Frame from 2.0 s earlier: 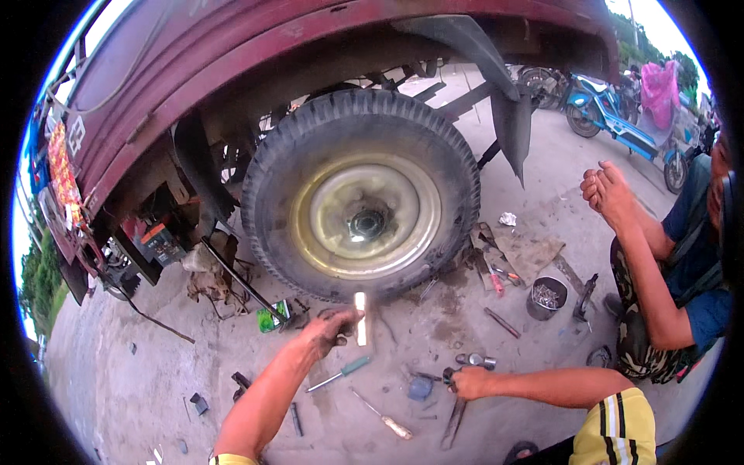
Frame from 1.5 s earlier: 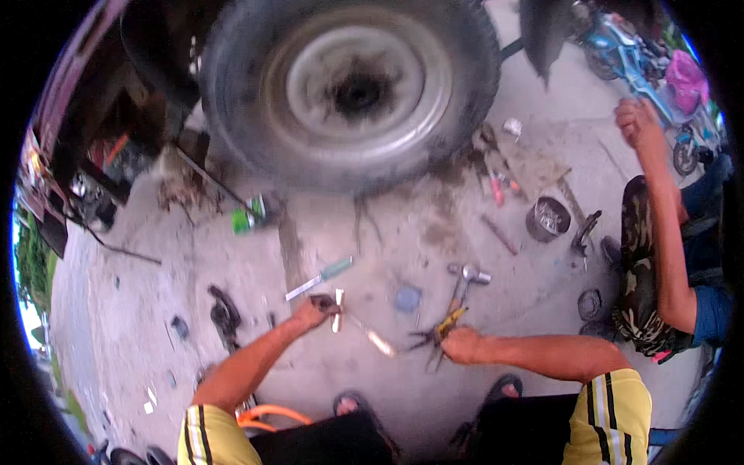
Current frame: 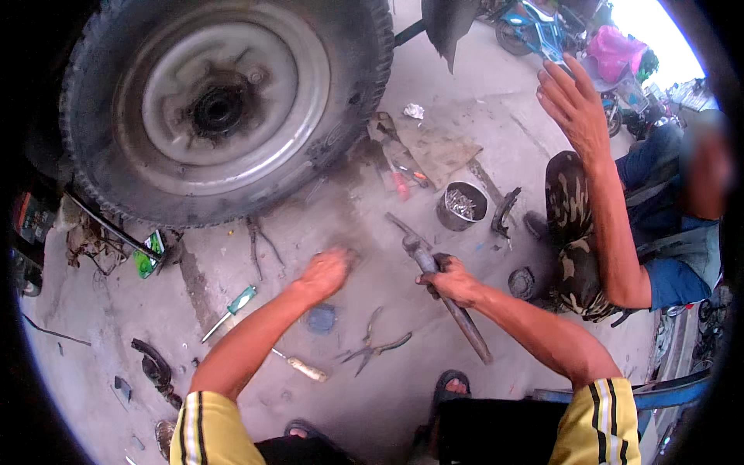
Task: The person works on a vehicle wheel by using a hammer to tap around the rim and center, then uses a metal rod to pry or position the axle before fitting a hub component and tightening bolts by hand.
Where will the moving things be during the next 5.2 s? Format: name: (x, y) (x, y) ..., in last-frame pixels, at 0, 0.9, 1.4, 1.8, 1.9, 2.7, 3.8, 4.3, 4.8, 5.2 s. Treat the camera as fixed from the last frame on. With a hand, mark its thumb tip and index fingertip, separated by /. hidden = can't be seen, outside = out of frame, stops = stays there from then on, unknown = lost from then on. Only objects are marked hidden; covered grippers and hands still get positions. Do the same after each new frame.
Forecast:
ball-peen hammer: (445, 293) (510, 293) (422, 365) (341, 339) (296, 332) (35, 249) (154, 83) (289, 113) (409, 230) (434, 283)
short steel chisel: (403, 228) (376, 217) (267, 120) (263, 102) (261, 99) (280, 86) (266, 81) (270, 93) (337, 208) (347, 282)
left hand: (349, 268)/(353, 258) (363, 231)/(370, 217) (278, 158)/(282, 119) (270, 131)/(269, 95) (268, 124)/(265, 91) (255, 111)/(252, 75) (239, 107)/(238, 70) (250, 121)/(257, 81) (322, 233)/(332, 220) (294, 269)/(297, 245)
right hand: (419, 279)/(427, 276) (480, 265)/(485, 253) (433, 221)/(442, 181) (428, 217)/(437, 168) (425, 208)/(435, 153) (327, 171)/(331, 111) (300, 127)/(337, 71) (300, 138)/(324, 110) (408, 252)/(422, 232) (435, 294)/(442, 288)

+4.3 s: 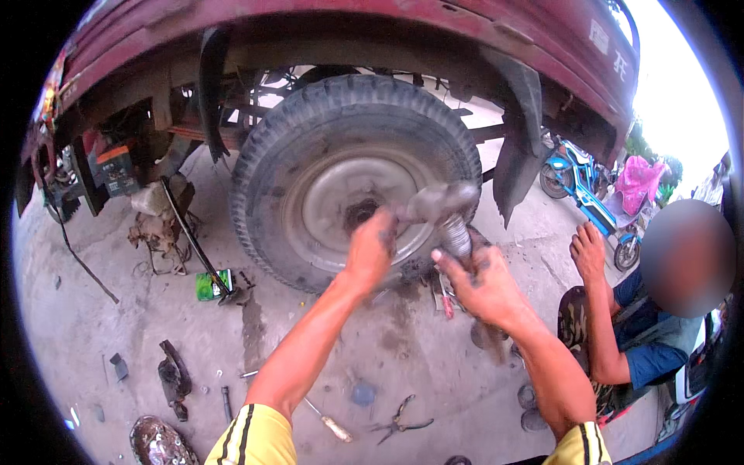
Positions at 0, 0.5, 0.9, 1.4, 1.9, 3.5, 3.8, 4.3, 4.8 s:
small gold flashlight: hidden (275, 409) (275, 409) (275, 409) (275, 409) (357, 270) (351, 268) stops
ball-peen hammer: (463, 256) (460, 334) (458, 386) (471, 399) stops
short steel chisel: (386, 215) (401, 314) (387, 373) stops
screwdriver with cream handle: (325, 420) (325, 420) (325, 420) (325, 420) (325, 420) (395, 298) (384, 292) (377, 280) (385, 263)
left hand: (387, 236)/(400, 212) (400, 324)/(407, 317) (365, 346)/(371, 330) (243, 246)/(208, 233) (281, 365)/(275, 355) (355, 256)/(342, 273) (350, 252)/(340, 269) (346, 253)/(340, 265) (342, 250)/(337, 265)
right hand: (445, 263)/(454, 252) (454, 350)/(465, 339) (457, 396)/(463, 392) (380, 412)/(387, 408) (352, 418)/(361, 415) (391, 319)/(393, 299) (381, 312)/(381, 293) (374, 298)/(372, 281) (383, 275)/(373, 264)

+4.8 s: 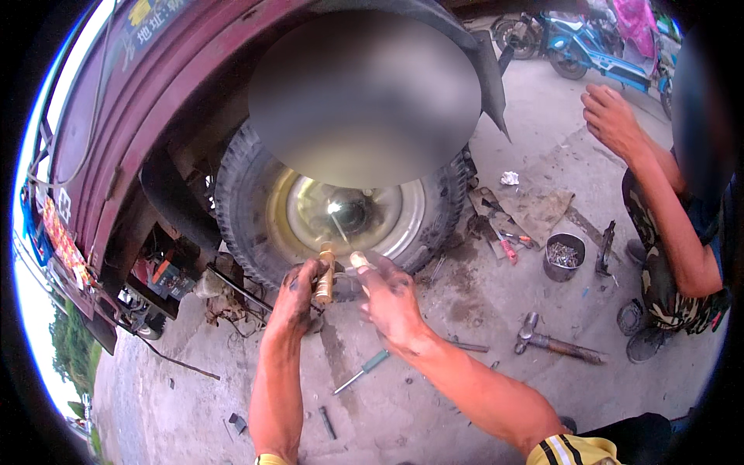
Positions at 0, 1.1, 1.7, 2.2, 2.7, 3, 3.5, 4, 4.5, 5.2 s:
small gold flashlight: (324, 274) (333, 270) (331, 268) (326, 278) (329, 273) (330, 271) (349, 284) (351, 278) (341, 289) (336, 289)
screwdriver with cream handle: (356, 257) (385, 227) (383, 239) (377, 232) (374, 228) (387, 224) (438, 258) (399, 271) (390, 268) (374, 277)
left hand: (319, 263)/(330, 275) (328, 259)/(337, 269) (328, 259)/(339, 269) (322, 266)/(333, 274) (326, 264)/(336, 273) (327, 264)/(336, 274) (340, 279)/(349, 286) (347, 265)/(360, 263) (339, 273)/(350, 275) (330, 273)/(342, 273)
right hand: (363, 269)/(359, 259) (405, 228)/(393, 221) (396, 256)/(394, 236) (389, 247)/(383, 232) (392, 244)/(382, 231) (406, 239)/(395, 224) (455, 272)/(448, 257) (421, 281)/(419, 265) (408, 278)/(406, 257) (393, 284)/(391, 262)

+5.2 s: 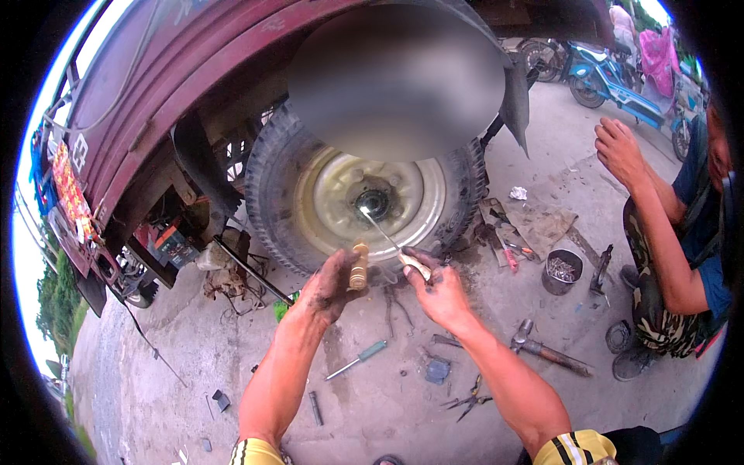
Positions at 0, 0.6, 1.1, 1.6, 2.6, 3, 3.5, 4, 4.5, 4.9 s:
small gold flashlight: (359, 267) (351, 274) (365, 272) (357, 281) (362, 344) (375, 342) (374, 343) (383, 346) (407, 338) (435, 315)
screwdriver with cream handle: (403, 257) (405, 269) (467, 339) (451, 371) stops
left hand: (351, 253)/(362, 256) (347, 260)/(357, 261) (361, 260)/(368, 266) (354, 278)/(363, 287) (372, 354)/(376, 346) (379, 353)/(380, 339) (385, 357)/(380, 334) (394, 362)/(390, 341) (388, 356)/(386, 338) (389, 355)/(389, 340)
right hand: (411, 271)/(410, 251) (413, 289)/(417, 267) (471, 326)/(485, 309) (432, 161)/(465, 111) (382, 352)/(385, 338) (391, 354)/(389, 327) (397, 348)/(395, 334) (403, 350)/(401, 347) (427, 345)/(420, 339) (454, 324)/(445, 314)

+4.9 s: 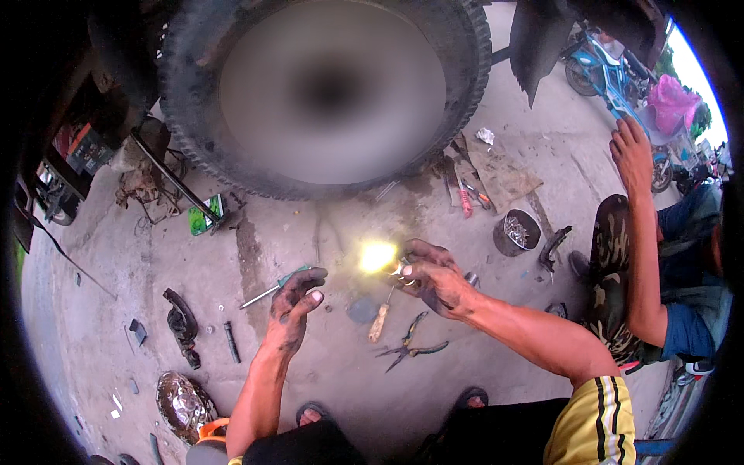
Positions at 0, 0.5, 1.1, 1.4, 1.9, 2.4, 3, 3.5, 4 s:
small gold flashlight: (392, 264) (405, 254) (439, 246) (480, 232) stops
ball-peen hammer: (473, 281) (473, 281) (473, 281) (473, 281) (488, 307) (477, 271) (436, 180) (455, 203) (293, 110)
vehicle wheel with silver rim: (332, 87) (332, 87) (332, 87) (332, 87) (332, 87) (340, 80) (339, 78) (329, 87) (348, 94)
left hand: (320, 299)/(319, 275) (322, 299)/(322, 279) (320, 301)/(321, 281) (305, 297)/(304, 277) (215, 152)/(164, 125) (234, 101)/(186, 35) (214, 101)/(153, 44) (225, 109)/(164, 87) (367, 220)/(364, 217)
right hand: (406, 271)/(394, 255) (415, 264)/(403, 248) (442, 248)/(439, 244) (470, 251)/(481, 251) (470, 329)/(474, 316) (416, 259)/(419, 226) (423, 211)/(431, 201) (439, 242)/(447, 235) (397, 187)/(409, 171)

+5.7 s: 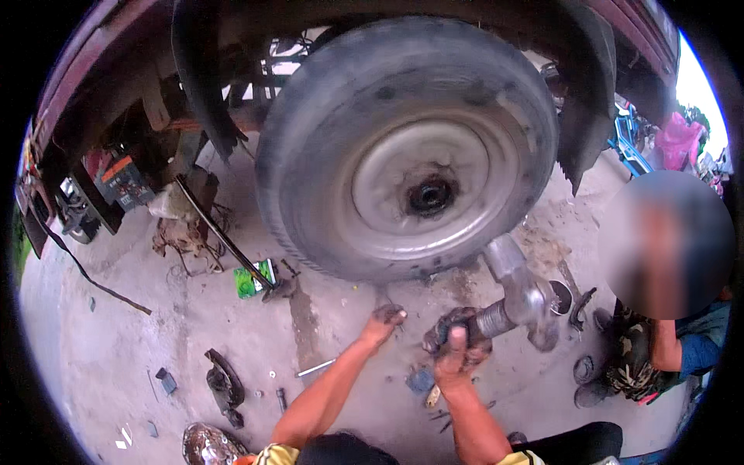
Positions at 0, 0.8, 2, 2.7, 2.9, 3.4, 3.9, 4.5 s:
ball-peen hammer: (494, 319) (475, 343) (476, 355) stops
long flanged axle shaft: (222, 238) (222, 238) (221, 245) (309, 333) (350, 352) (480, 333) (486, 325) (472, 299)
left hand: (402, 311)/(398, 313) (309, 378)/(305, 370) (233, 252)/(234, 252) (311, 341)/(321, 337) (384, 370)/(389, 359) (499, 377)/(503, 372) (493, 352)/(498, 353) (405, 282)/(394, 252)
right hand: (443, 326)/(446, 321) (478, 355)/(485, 350) (393, 375)/(397, 366) (406, 417)/(411, 394) (485, 439)/(490, 387) (544, 459)/(560, 428) outside/(545, 433) (469, 413)/(523, 368)

